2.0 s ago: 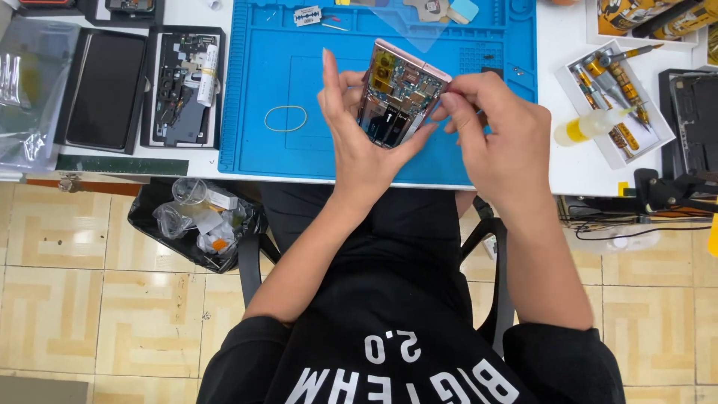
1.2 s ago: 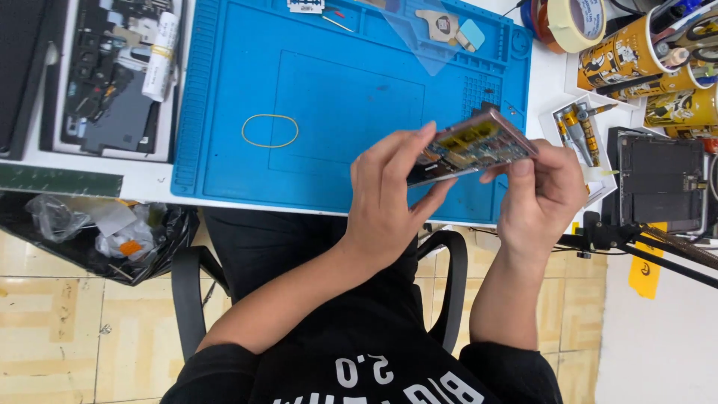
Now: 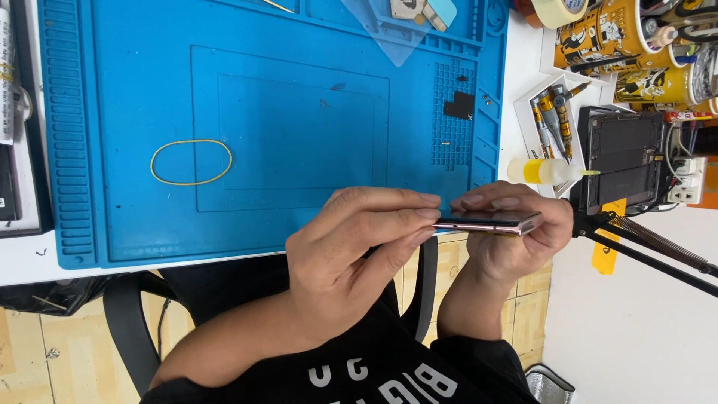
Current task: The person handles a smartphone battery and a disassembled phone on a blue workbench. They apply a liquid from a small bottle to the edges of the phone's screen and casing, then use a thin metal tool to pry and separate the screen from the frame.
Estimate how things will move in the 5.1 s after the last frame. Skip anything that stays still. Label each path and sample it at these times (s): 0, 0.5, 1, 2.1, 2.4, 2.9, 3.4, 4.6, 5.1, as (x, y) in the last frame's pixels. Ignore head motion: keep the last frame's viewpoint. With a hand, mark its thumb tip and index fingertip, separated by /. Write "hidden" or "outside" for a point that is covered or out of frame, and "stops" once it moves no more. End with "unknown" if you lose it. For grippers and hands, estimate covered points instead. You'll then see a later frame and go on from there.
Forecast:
pink smartphone with exposed circuit board: (466, 222) (470, 222) (459, 207) (513, 247) (514, 239) (518, 246) (507, 237) (502, 233) (497, 235)
left hand: (428, 237)/(430, 221) (434, 235)/(437, 215) (422, 234)/(423, 193) (489, 236)/(574, 213) (493, 237)/(576, 204) (500, 247)/(604, 220) (486, 239)/(598, 216) stops
right hand: (520, 215)/(504, 202) (513, 222)/(510, 207) (516, 220)/(513, 202) (544, 257)/(558, 267) (543, 245)/(550, 261) (551, 247)/(532, 247) (545, 239)/(523, 250) (539, 238)/(519, 245) (535, 233)/(512, 247)

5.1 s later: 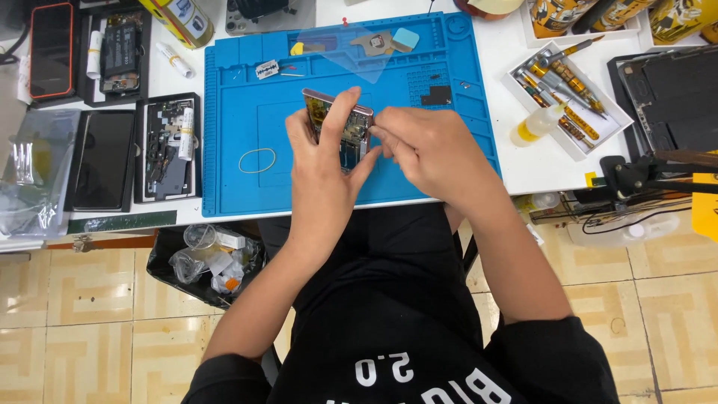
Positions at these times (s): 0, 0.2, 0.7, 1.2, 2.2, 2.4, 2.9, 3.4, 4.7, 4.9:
pink smartphone with exposed circuit board: (341, 128) (342, 125) (340, 128) (343, 125) (326, 145) (330, 141) (338, 133) (338, 118) stops
left hand: (375, 149)/(352, 88) (374, 149)/(353, 88) (377, 150)/(354, 91) (379, 150)/(357, 89) (370, 154)/(342, 123) (370, 151)/(336, 131) (369, 146)/(342, 125) (371, 138)/(353, 97) (315, 111)/(342, 81) (304, 121)/(340, 82)
right hand: (380, 127)/(374, 142) (381, 131)/(372, 143) (383, 128)/(371, 143) (384, 129)/(373, 142) (375, 147)/(365, 149) (367, 149)/(363, 139) (370, 145)/(363, 135) (384, 124)/(377, 120) (375, 118)/(386, 124) (388, 120)/(400, 133)

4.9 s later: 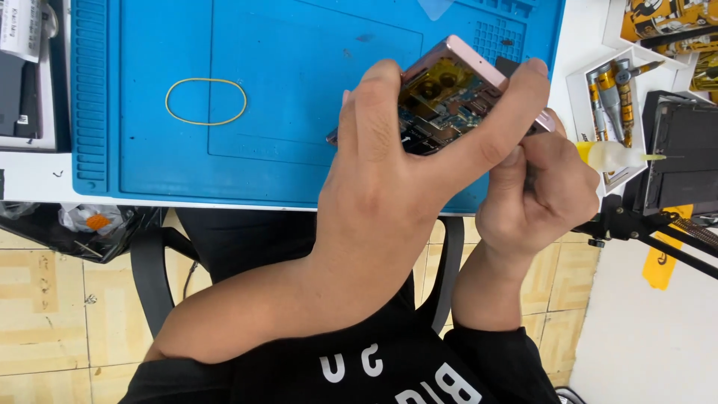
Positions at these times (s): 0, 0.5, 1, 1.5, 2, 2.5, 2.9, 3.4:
right hand: (513, 139)/(512, 160) (507, 135)/(504, 160) (502, 134)/(507, 159) (498, 136)/(501, 160) (498, 134)/(494, 157) (497, 135)/(491, 161) (492, 137)/(491, 158) (489, 139)/(483, 150)

